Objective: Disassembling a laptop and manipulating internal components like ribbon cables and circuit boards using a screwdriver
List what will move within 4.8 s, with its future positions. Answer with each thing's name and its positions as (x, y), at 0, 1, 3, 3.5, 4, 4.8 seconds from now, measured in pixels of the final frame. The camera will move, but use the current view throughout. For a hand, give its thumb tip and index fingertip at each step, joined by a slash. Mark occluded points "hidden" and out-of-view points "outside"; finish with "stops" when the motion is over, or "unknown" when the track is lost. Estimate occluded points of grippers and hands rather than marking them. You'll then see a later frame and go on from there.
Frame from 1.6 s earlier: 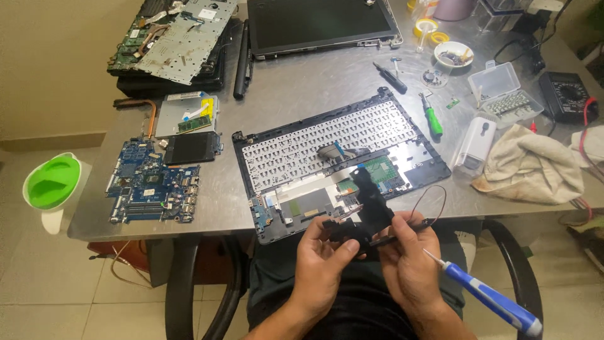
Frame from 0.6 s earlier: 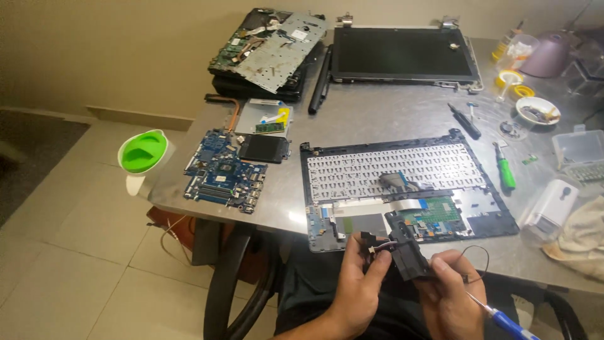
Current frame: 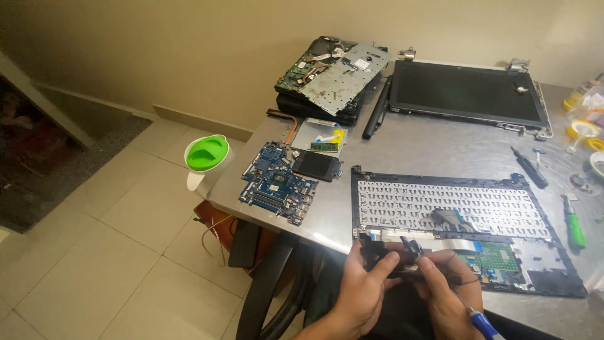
black speaker assembly with wires: (396, 255) (344, 213) (308, 117) (309, 118) (305, 122) (309, 126)
blue and white screwdriver: (483, 325) hidden hidden hidden hidden outside
left hand: (396, 255)/(387, 243) (351, 226)/(333, 208) (314, 132)/(313, 107) (311, 122)/(306, 102) (303, 122)/(298, 111) (356, 171)/(360, 147)
right hand: (421, 260)/(422, 268) (399, 275)/(408, 255) unknown

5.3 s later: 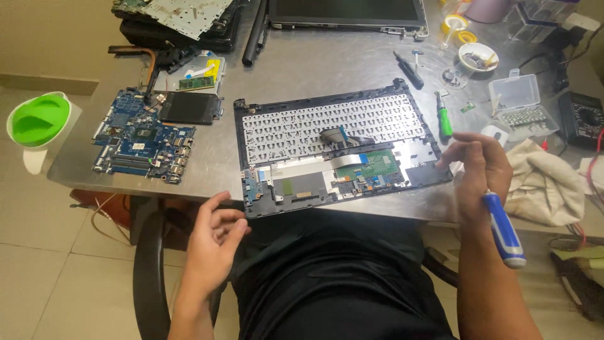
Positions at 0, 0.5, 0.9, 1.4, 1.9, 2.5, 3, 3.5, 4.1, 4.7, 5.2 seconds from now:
blue and white screwdriver: (502, 227) (499, 271) (513, 238) (522, 159) (510, 132) (518, 165) (468, 196) (423, 190) (402, 183) (335, 119) (324, 118)
left hand: (241, 223)/(227, 195) (249, 217)/(245, 197) (238, 207)/(227, 195) (349, 169)/(346, 152) (311, 163)/(317, 143) (313, 175)/(315, 154) (230, 200)/(222, 186) (228, 204)/(225, 180) (233, 191)/(229, 187) stops
right hand: (472, 141)/(458, 134) (462, 180)/(460, 158) (441, 169)/(461, 156) (427, 151)/(421, 137) (432, 150)/(409, 140) (432, 167)/(411, 151) (418, 182)/(417, 159) (352, 200)/(341, 185) (317, 191)/(316, 174) (270, 152)/(264, 142) (268, 142)/(261, 140)

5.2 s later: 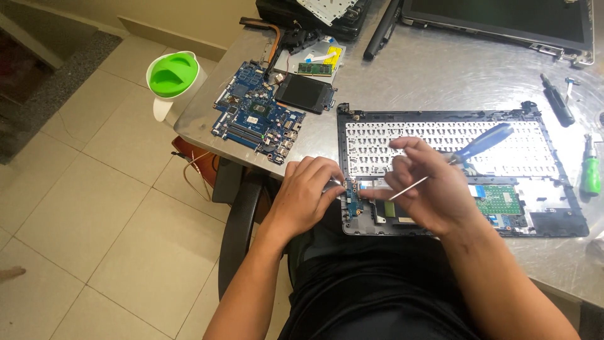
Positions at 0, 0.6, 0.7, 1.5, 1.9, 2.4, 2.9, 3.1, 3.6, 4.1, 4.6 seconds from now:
blue and white screwdriver: (481, 144) (511, 170) (511, 172) (507, 175) (511, 179) (546, 254) (507, 321) (512, 327) (511, 329) (502, 311) (477, 292)
small blue USB circuit board: (353, 198) (352, 197) (352, 196) (350, 192) (354, 188) (404, 193) (439, 210) (447, 217) (452, 217) (366, 151) (313, 143)
left hand: (343, 188)/(339, 181) (341, 188)/(339, 179) (340, 188)/(339, 178) (341, 185)/(338, 174) (345, 180)/(338, 167) (397, 203)/(383, 182) (454, 219)/(446, 210) (467, 226)/(453, 221) (468, 230)/(459, 228) (355, 164)/(354, 164) (301, 151)/(299, 162)
right hand: (401, 151)/(393, 147) (430, 166)/(424, 163) (431, 169)/(424, 165) (430, 169)/(416, 163) (422, 189)/(400, 169) (428, 208)/(415, 216) (463, 208)/(455, 204) (478, 206)/(467, 202) (481, 208)/(472, 199) (470, 197)/(477, 188) (449, 189)/(444, 188)

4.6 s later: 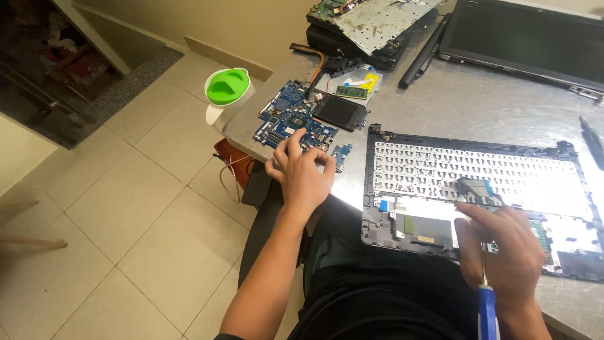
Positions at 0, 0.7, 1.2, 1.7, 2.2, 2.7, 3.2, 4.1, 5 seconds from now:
blue and white screwdriver: (487, 314) (486, 313) (527, 330) outside outside outside outside outside outside
laptop palmrest with keyboard: (479, 200) (479, 200) (479, 200) (476, 200) (464, 194) (461, 194) (449, 210) (476, 198) (476, 198)
small blue USB circuit board: (341, 157) (337, 152) (361, 164) stops
left hand: (329, 162)/(327, 171) (338, 165)/(334, 160) (354, 187)/(351, 171) (377, 238)/(378, 230) (356, 244)/(359, 223) (350, 244)/(354, 226) (352, 238)/(355, 221) (455, 236)/(456, 232) (467, 258)/(467, 249)
right hand: (467, 211)/(462, 208) (462, 218)/(457, 212) (494, 222)/(492, 214) outside outside outside outside outside outside

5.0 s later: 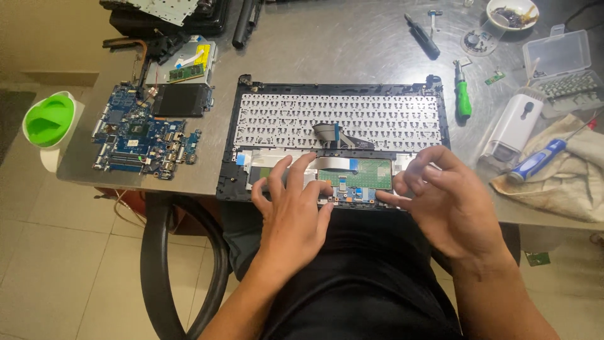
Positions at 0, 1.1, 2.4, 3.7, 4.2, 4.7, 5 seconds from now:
left hand: (329, 207)/(328, 198) (333, 202)/(327, 191) (335, 188)/(339, 187) (337, 197)/(332, 184) (340, 209)/(329, 183) (344, 204)/(329, 180) (318, 163)/(317, 144)
right hand: (422, 172)/(423, 173) (437, 162)/(437, 167) (371, 199)/(375, 191) (360, 188)/(357, 184) (359, 191)/(358, 188) (421, 169)/(422, 162) (423, 146)/(413, 142)

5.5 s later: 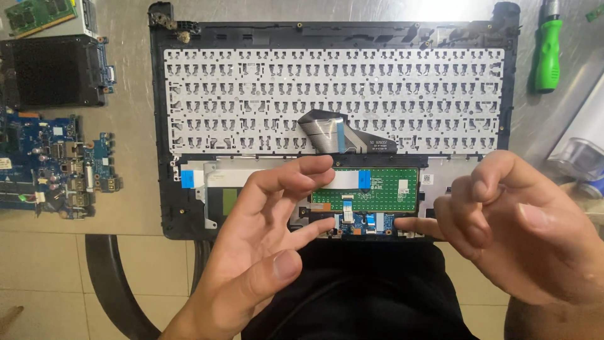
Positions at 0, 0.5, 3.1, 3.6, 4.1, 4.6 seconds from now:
left hand: (292, 251)/(310, 190) (350, 241)/(345, 211) (344, 249)/(335, 231) (341, 288)/(326, 249) (300, 278)/(295, 211) (298, 273)/(304, 189)
right hand: (516, 209)/(486, 200) (374, 230)/(386, 217) unknown

